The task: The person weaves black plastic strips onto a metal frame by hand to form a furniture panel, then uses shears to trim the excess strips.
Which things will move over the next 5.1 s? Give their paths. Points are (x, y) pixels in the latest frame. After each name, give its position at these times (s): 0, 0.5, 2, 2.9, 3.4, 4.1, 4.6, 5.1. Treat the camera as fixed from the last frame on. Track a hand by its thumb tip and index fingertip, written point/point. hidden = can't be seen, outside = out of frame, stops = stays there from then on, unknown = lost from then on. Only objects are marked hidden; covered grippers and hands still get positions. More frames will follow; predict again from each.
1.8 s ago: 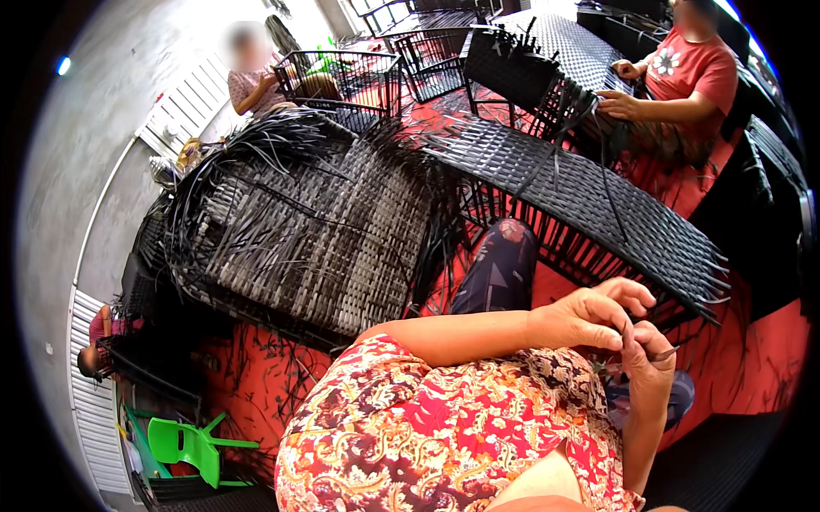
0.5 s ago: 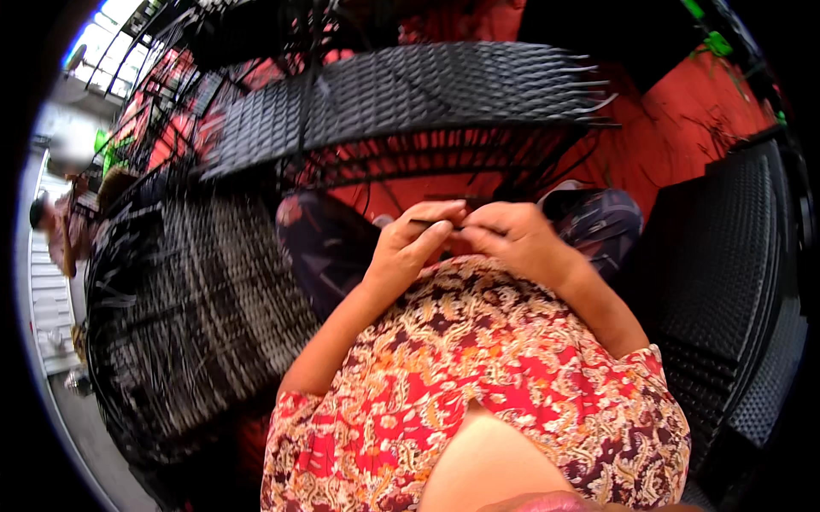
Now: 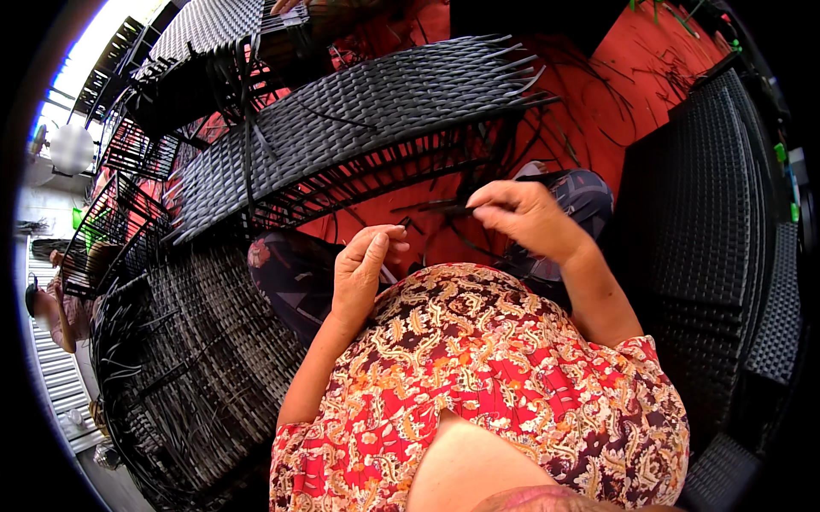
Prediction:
long black plastic strip: (405, 224) (448, 238) (419, 226) (476, 125) (465, 126) (458, 126) (446, 138) (440, 129)
short black plastic strip piece: (451, 209) (476, 235) (499, 186) (515, 128) (501, 122) (501, 122) (491, 124) (485, 132)
left hand: (383, 237)/(401, 233) (443, 236)/(443, 237) (419, 241)/(421, 244) (472, 139)/(477, 130) (462, 134)/(466, 136) (450, 130)/(454, 127) (439, 146)/(443, 141) (436, 141)/(438, 129)
right hand: (481, 214)/(473, 209) (469, 245)/(463, 239) (509, 196)/(506, 193) (520, 132)/(520, 128) (494, 127)/(492, 120) (494, 126)/(498, 122) (483, 128)/(481, 115) (477, 131)/(483, 130)

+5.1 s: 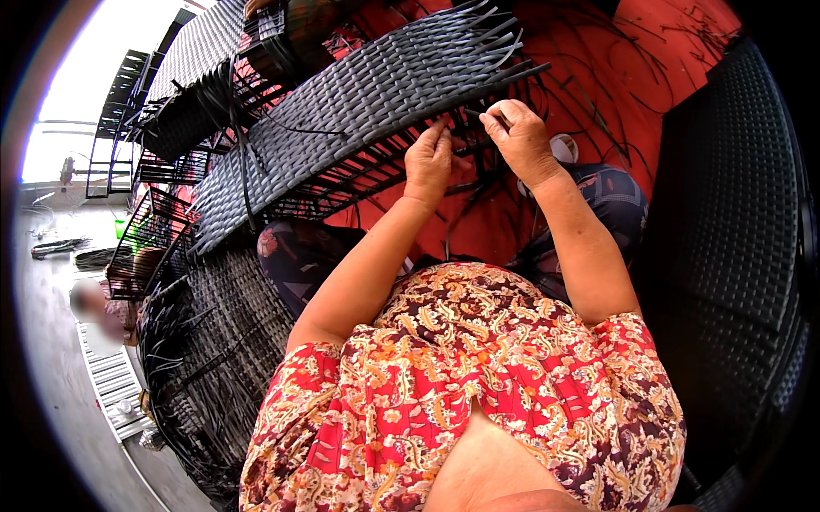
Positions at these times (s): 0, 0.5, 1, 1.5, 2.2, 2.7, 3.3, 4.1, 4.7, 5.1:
long black plastic strip: (450, 119) (456, 120) (433, 146) (433, 126) (415, 154) (406, 137) (396, 163) (392, 155) (364, 159) (379, 156)
short black plastic strip piece: (495, 118) (483, 118) (455, 137) (459, 128) (438, 145) (428, 139) (421, 156) (421, 152) (402, 155) (407, 154)
left hand: (446, 132)/(449, 118) (452, 130)/(456, 125) (426, 155)/(429, 149) (432, 131)/(437, 122) (409, 164)/(411, 155) (403, 145)/(406, 138) (391, 171)/(394, 164) (389, 165)/(388, 159) (366, 167)/(369, 158) (380, 162)/(388, 159)
right hand: (486, 117)/(492, 115) (474, 118)/(477, 112) (445, 143)/(446, 134) (451, 130)/(457, 126) (431, 147)/(431, 140) (424, 140)/(432, 135) (412, 161)/(413, 154) (413, 155)/(407, 145) (399, 161)/(405, 153) (406, 156)/(413, 151)

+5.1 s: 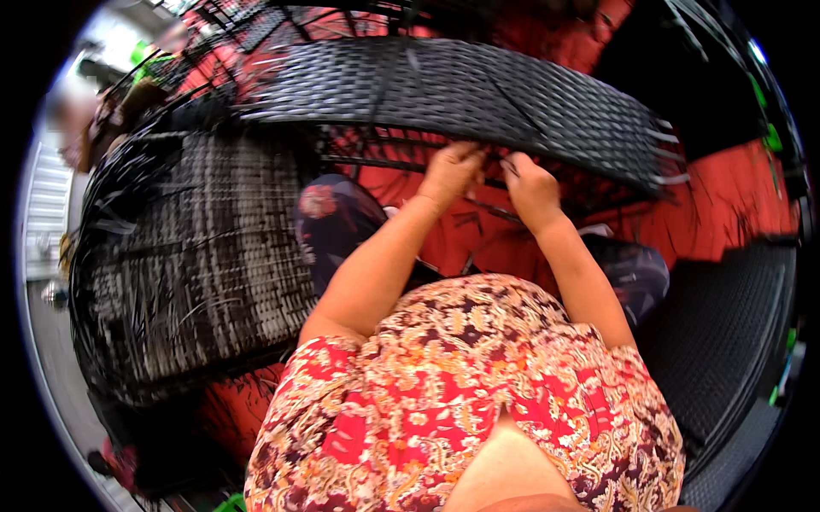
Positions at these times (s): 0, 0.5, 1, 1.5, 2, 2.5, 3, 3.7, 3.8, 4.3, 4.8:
long black plastic strip: (486, 150) (499, 158) (506, 167) (488, 159) (489, 161) (471, 179) (464, 157) (474, 159) (476, 156) (468, 159) (450, 161)
short black plastic strip piece: (510, 165) (526, 179) (519, 175) (511, 170) (507, 173) (487, 183) (500, 173) (491, 170) (488, 166) (486, 167) (477, 167)
left hand: (484, 155)/(488, 158) (503, 161)/(505, 158) (509, 170)/(510, 171) (493, 167)/(486, 158) (492, 162)/(488, 164) (463, 183)/(466, 170) (465, 160)/(472, 159) (474, 159)/(480, 164) (475, 159)/(480, 157) (465, 157)/(472, 164) (440, 164)/(444, 165)
right hand: (508, 166)/(515, 167) (519, 175)/(523, 173) (523, 175)/(521, 170) (507, 169)/(507, 165) (502, 171)/(504, 162) (483, 184)/(482, 174) (492, 174)/(495, 174) (487, 171)/(486, 171) (489, 168)/(492, 171) (489, 174)/(489, 174) (471, 172)/(469, 158)

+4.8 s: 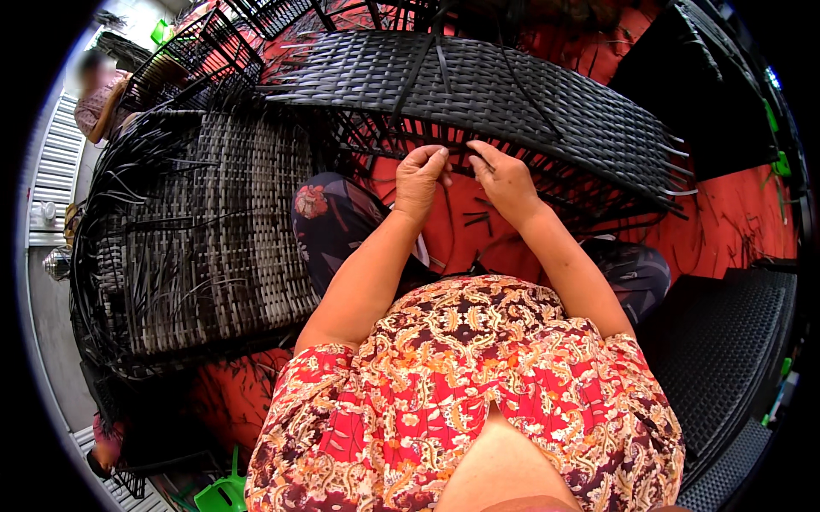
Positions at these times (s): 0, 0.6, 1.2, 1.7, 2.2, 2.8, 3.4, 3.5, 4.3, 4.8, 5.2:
long black plastic strip: (452, 150) (455, 130) (469, 136) (472, 134) (450, 138) (435, 117) (422, 126) (407, 125) (425, 116) (430, 121) (429, 124)
short black plastic strip piece: (479, 157) (474, 145) (488, 148) (495, 147) (488, 149) (468, 130) (462, 138) (447, 135) (446, 126) (459, 127) (463, 135)
left hand: (443, 152)/(447, 154) (451, 131)/(459, 128) (469, 139)/(471, 135) (470, 132)/(475, 146) (447, 137)/(448, 136) (437, 115)/(445, 119) (416, 126)/(418, 126) (402, 129)/(402, 129) (422, 114)/(423, 118) (429, 116)/(432, 129) (428, 117)/(433, 130)
right hand: (473, 162)/(471, 148) (471, 147)/(480, 153) (484, 149)/(491, 149) (494, 150)/(501, 150) (480, 145)/(478, 136) (463, 139)/(467, 147) (454, 143)/(455, 133) (438, 143)/(436, 123) (439, 130)/(446, 131) (452, 134)/(460, 137) (459, 138)/(465, 145)

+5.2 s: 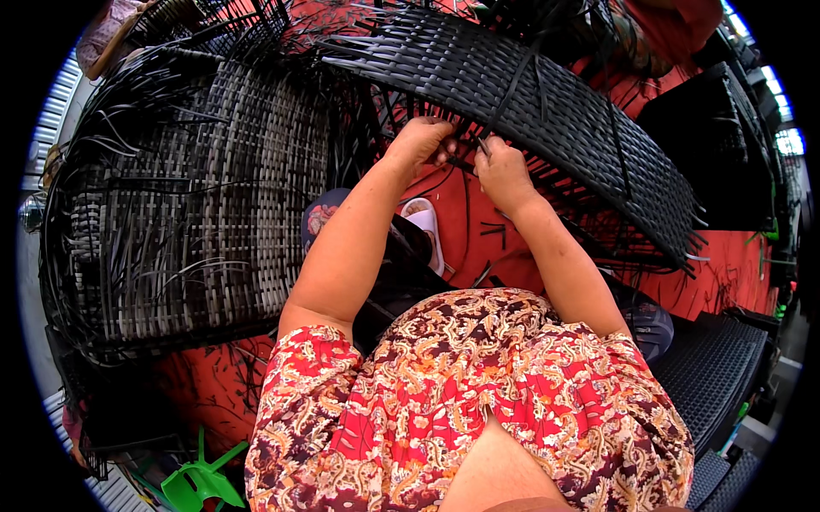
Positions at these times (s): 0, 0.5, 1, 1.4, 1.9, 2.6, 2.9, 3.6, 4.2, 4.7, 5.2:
long black plastic strip: (455, 129) (460, 127) (431, 124) (417, 105) (424, 107) (424, 106) (422, 107) (395, 103) (393, 91) stops
short black plastic strip piece: (483, 146) (476, 136) (450, 129) (446, 118) (441, 112) (442, 124) (447, 114) (415, 105) (407, 98) (404, 93) (399, 94)
left hand: (455, 123)/(457, 136) (457, 120)/(455, 125) (423, 117)/(426, 117) (421, 106)/(428, 106) (424, 103)/(424, 113) (418, 103)/(416, 106) (416, 104)/(414, 103) (387, 104)/(386, 100) (389, 82)/(392, 93) (384, 80)/(383, 93) (380, 82)/(379, 89)
right hand: (479, 149)/(483, 156) (472, 144)/(475, 139) (440, 134)/(445, 137) (443, 126)/(447, 134) (441, 121)/(442, 130) (443, 131)/(441, 117) (437, 117)/(432, 115) (404, 109)/(408, 110) (407, 105)/(417, 111) (406, 104)/(411, 107) (405, 102)/(408, 102)

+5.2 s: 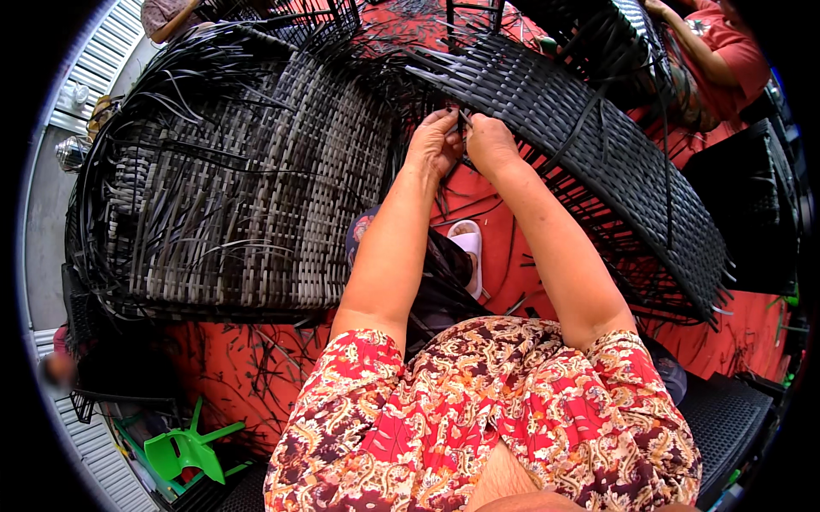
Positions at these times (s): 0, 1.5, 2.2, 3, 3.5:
long black plastic strip: (457, 114) (414, 83) (415, 73) (415, 67) (400, 73)
short black plastic strip piece: (466, 120) (509, 160) (511, 145) (521, 134) (535, 184)
left hand: (451, 107)/(449, 112) (404, 76)/(411, 82) (406, 67)/(407, 71) (407, 58)/(411, 66) (392, 65)/(396, 71)
right hand: (471, 129)/(473, 129) (508, 162)/(516, 148) (510, 151)/(517, 151) (513, 138)/(519, 141) (540, 191)/(539, 178)

